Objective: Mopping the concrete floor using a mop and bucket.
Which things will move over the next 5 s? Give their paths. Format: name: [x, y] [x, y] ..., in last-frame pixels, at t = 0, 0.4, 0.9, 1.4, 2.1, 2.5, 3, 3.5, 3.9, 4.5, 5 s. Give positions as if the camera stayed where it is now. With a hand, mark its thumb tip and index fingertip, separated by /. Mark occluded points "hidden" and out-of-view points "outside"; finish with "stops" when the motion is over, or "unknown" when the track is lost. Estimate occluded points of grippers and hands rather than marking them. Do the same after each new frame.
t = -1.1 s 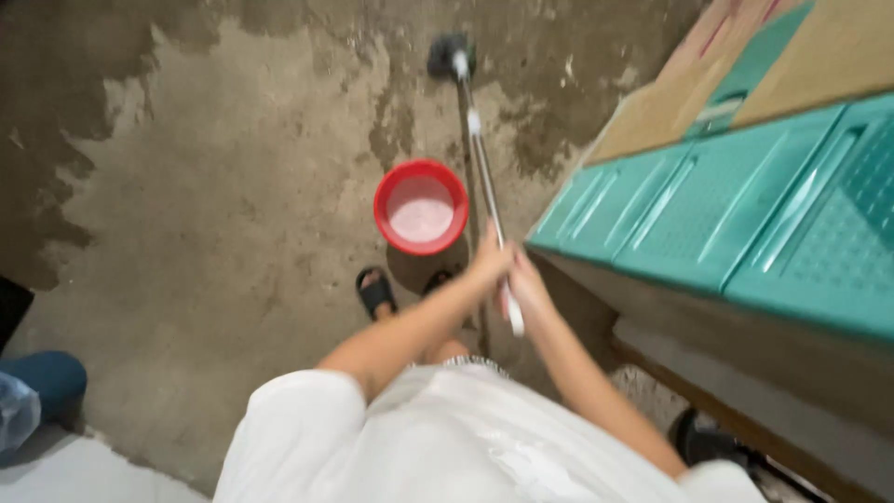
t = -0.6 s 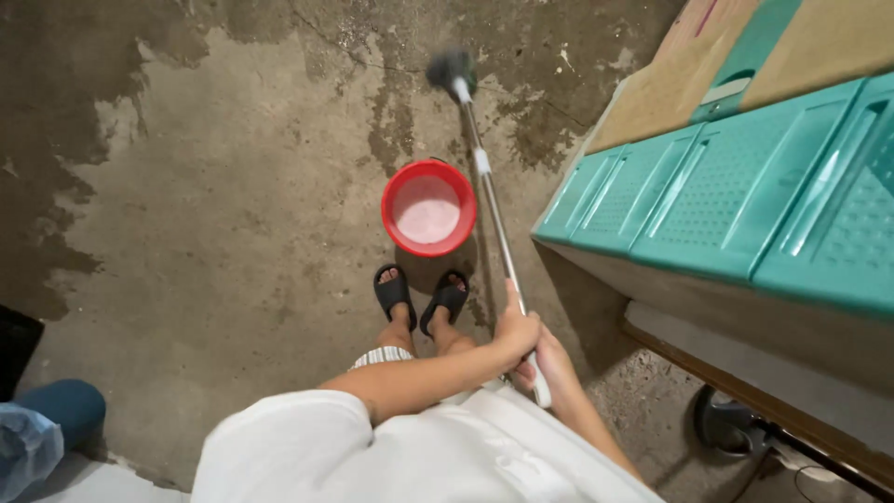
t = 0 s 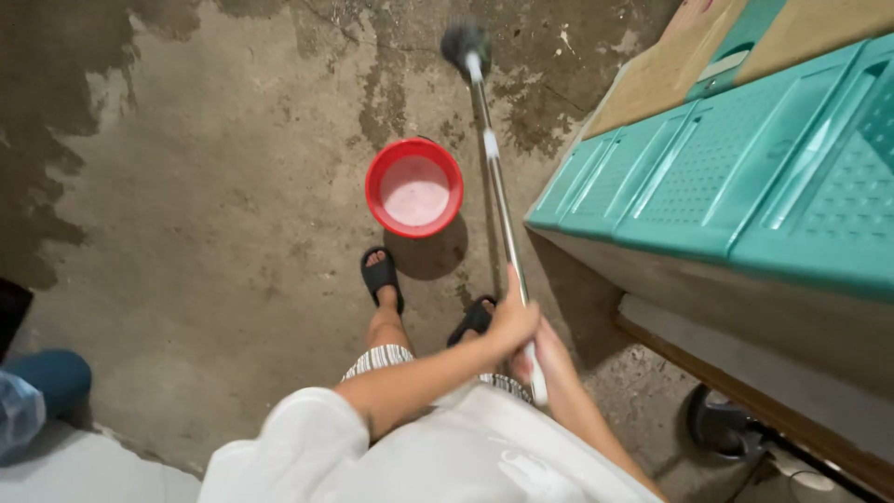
mop with metal handle and grey head: [499, 193] [498, 141] [485, 258] [469, 258] [485, 161] [513, 142] [446, 215] [472, 208] [474, 195] [478, 178] [434, 155]
left hand: [530, 306]/[502, 265] [507, 229]/[491, 193] [460, 370]/[453, 322] [419, 364]/[421, 321] [426, 251]/[437, 215] [471, 204]/[476, 175] [387, 299]/[395, 262] [431, 286]/[438, 250] [455, 274]/[447, 250] [473, 250]/[469, 234] [415, 205]/[420, 185]
right hand: [532, 315]/[520, 312] [512, 233]/[502, 240] [452, 382]/[442, 377] [411, 371]/[400, 366] [426, 258]/[401, 262] [462, 208]/[442, 205] [387, 298]/[366, 301] [427, 287]/[403, 285] [441, 281]/[437, 275] [462, 264]/[452, 269] [456, 207]/[461, 182]

